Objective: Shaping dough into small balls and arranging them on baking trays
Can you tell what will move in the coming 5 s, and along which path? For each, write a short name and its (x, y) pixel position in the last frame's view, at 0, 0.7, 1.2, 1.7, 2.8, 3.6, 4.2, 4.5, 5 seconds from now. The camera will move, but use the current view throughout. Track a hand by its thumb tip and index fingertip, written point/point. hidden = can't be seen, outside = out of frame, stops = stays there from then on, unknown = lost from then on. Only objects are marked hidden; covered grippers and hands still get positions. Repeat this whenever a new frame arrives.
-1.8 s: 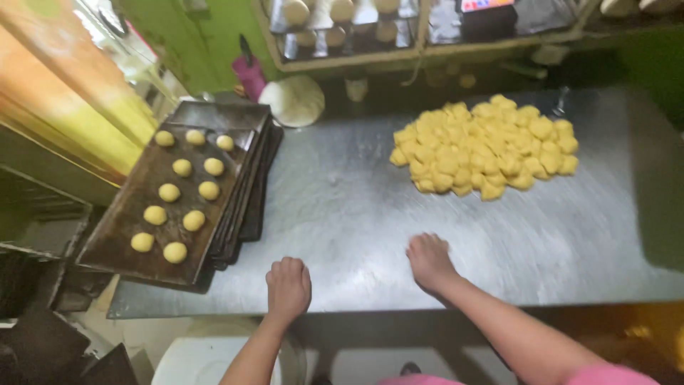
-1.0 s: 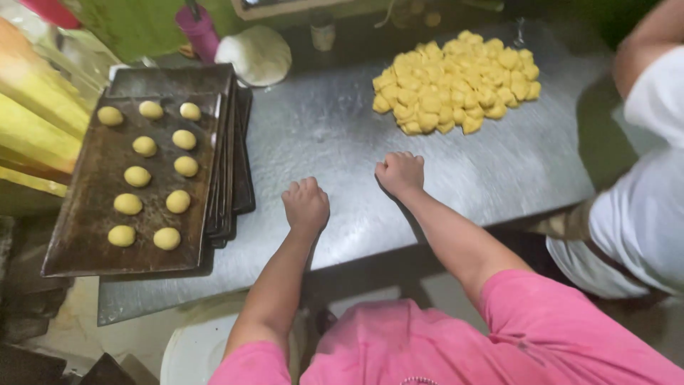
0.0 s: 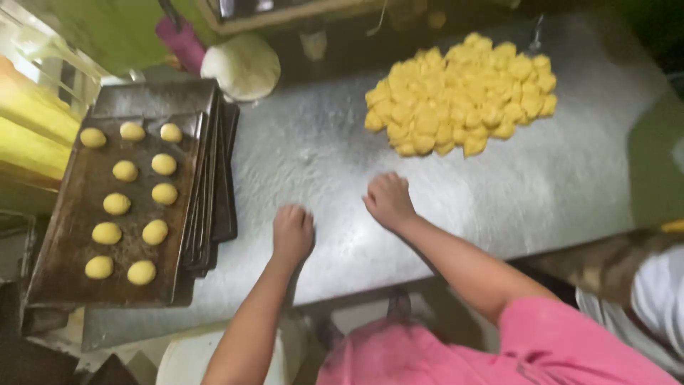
yellow dough ball: hidden hidden (113, 269) (43, 283) stops
yellow dough ball: hidden hidden (217, 197) (58, 238) stops
yellow dough ball: hidden hidden hidden hidden hidden (329, 135) (264, 271) (291, 256) hidden
left hand: (308, 213)/(302, 220) (307, 201)/(306, 195) (124, 268)/(95, 255) (92, 284)/(41, 280) (430, 100)/(433, 81) (329, 140)/(318, 136) (272, 274)/(263, 271) (295, 262)/(287, 262) (298, 283)/(289, 283)
right hand: (366, 189)/(375, 195) (306, 187)/(311, 178) (217, 206)/(208, 187) (98, 251)/(82, 222) (459, 219)/(457, 215) (454, 123)/(448, 108) (452, 52)/(462, 50) (405, 200)/(413, 205) (386, 250)/(400, 247)

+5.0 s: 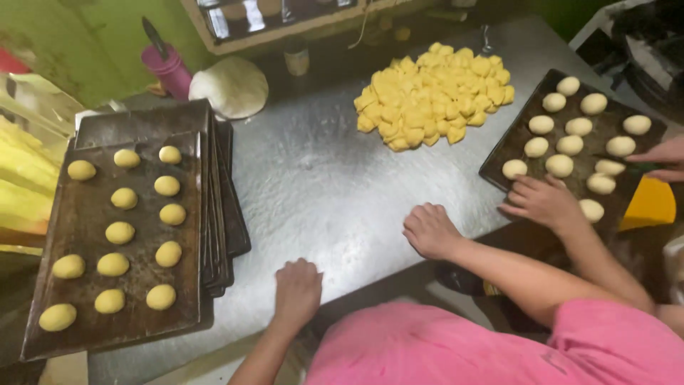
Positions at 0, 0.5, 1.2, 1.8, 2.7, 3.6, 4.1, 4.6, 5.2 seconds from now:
left hand: (324, 270)/(314, 272) (315, 255)/(307, 259) (322, 243)/(307, 248) (321, 244)/(313, 246) (315, 229)/(303, 234) (301, 223)/(296, 235) (306, 229)/(297, 237) (307, 207)/(299, 213) (318, 218)/(312, 218)
right hand: (399, 226)/(409, 222) (397, 221)/(403, 216) (383, 208)/(393, 207) (382, 212)/(391, 215) (369, 203)/(379, 202) (377, 186)/(390, 200) (368, 192)/(387, 199) (366, 172)/(386, 186) (364, 195)/(377, 188)

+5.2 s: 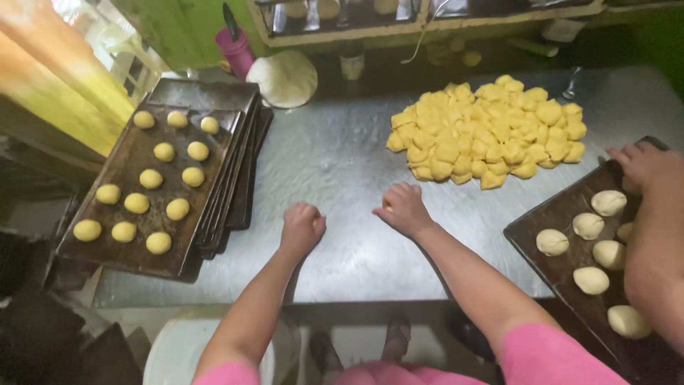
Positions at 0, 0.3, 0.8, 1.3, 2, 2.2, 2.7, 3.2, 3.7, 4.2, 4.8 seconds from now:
yellow dough ball: hidden hidden (370, 219) (143, 136) (131, 147) (131, 147) (131, 147) (131, 147) (131, 147) hidden hidden
yellow dough ball: hidden hidden hidden hidden hidden hidden hidden (580, 109) (601, 121) (377, 290) (484, 218)
left hand: (324, 215)/(318, 214) (331, 207)/(322, 207) (371, 233)/(366, 212) (166, 145)/(152, 142) (118, 189)/(130, 168) (157, 137)/(125, 127) (358, 236)/(348, 220) (351, 230)/(344, 216) (346, 235)/(338, 221) (342, 263)/(344, 258) (501, 167)/(497, 148)
right hand: (369, 208)/(387, 205) (349, 210)/(362, 206) (367, 245)/(370, 208) (389, 248)/(398, 229) (389, 244)/(404, 224) (414, 224)/(426, 208) (515, 91)/(543, 92) (562, 107)/(578, 105) (583, 113)/(597, 116) (365, 291)/(372, 257) (476, 220)/(482, 211)

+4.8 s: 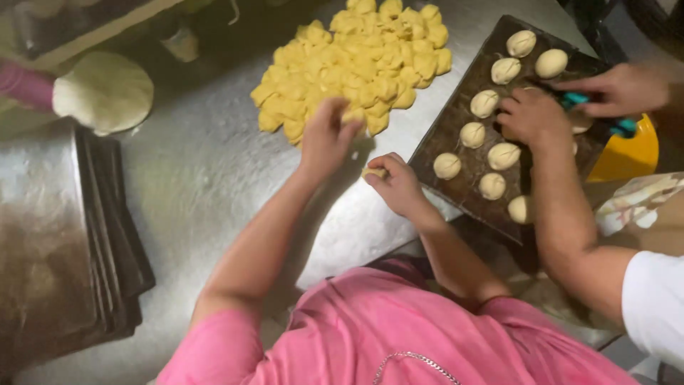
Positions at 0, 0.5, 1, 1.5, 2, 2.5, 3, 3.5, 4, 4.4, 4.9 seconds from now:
yellow dough ball: (373, 172) (370, 173) (369, 175) (231, 251) hidden hidden hidden hidden hidden hidden hidden
yellow dough ball: hidden hidden (344, 65) (243, 272) hidden hidden hidden hidden hidden hidden hidden
left hand: (360, 123)/(348, 104) (432, 11)/(424, 1) (346, 74)/(338, 65) (243, 263)/(243, 253) (200, 305)/(196, 307) (193, 272)/(193, 281) (209, 299)/(201, 305) (204, 301)/(202, 308) (208, 304)/(207, 309) (206, 304)/(203, 308) (205, 299)/(206, 302)
right hand: (367, 178)/(369, 166) (368, 186)/(365, 168) (363, 188)/(362, 179) (233, 268)/(230, 234) (299, 230)/(312, 232) (303, 225)/(316, 222) (314, 229)/(320, 230) (317, 240)/(330, 237) (321, 238)/(332, 236) (319, 231)/(327, 230) (325, 223)/(332, 223)

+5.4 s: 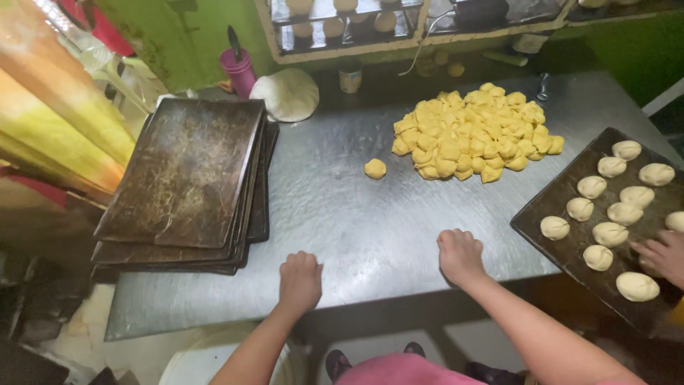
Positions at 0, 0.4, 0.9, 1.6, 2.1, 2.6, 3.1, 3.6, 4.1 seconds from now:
yellow dough ball: hidden hidden hidden hidden hidden hidden (409, 216) (272, 193) (211, 187)
yellow dough ball: hidden hidden hidden hidden hidden hidden (332, 244) (230, 224) (200, 216)
left hand: (319, 261)/(314, 268) (331, 227)/(322, 239) (326, 240)/(321, 247) (317, 237)/(311, 250) (325, 228)/(319, 234) (333, 214)/(326, 218) (327, 252)/(334, 239) (241, 230)/(224, 216) (227, 213)/(199, 196)
right hand: (439, 238)/(440, 241) (421, 212)/(431, 225) (416, 224)/(425, 232) (413, 215)/(429, 227) (402, 222)/(415, 227) (391, 202)/(405, 210) (404, 226)/(399, 206) (274, 205)/(263, 187) (325, 172)/(328, 148)

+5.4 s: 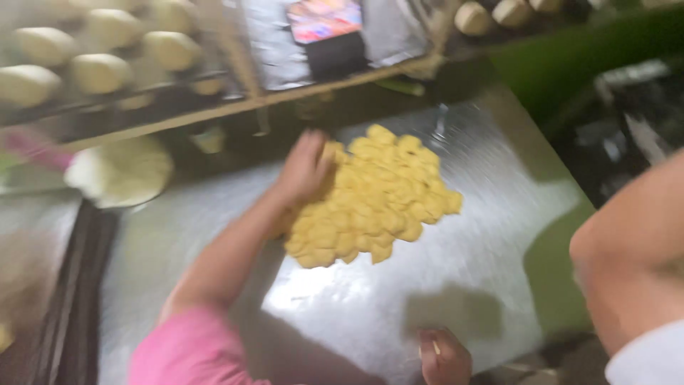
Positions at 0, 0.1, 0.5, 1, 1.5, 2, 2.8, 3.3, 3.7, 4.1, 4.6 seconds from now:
yellow dough piece: (332, 153) (267, 215) hidden hidden hidden hidden hidden hidden hidden hidden hidden
left hand: (325, 157)/(322, 154) (269, 220)/(268, 215) outside outside outside outside outside outside outside outside outside/(161, 384)
right hand: (422, 333)/(425, 332) (418, 331)/(419, 327) (311, 342)/(318, 336) (296, 345)/(314, 353) (297, 343)/(319, 333) (307, 360)/(317, 353) (275, 342)/(288, 343) (284, 346)/(293, 345) (284, 341)/(294, 337) (293, 337)/(301, 339) (292, 336)/(307, 339)

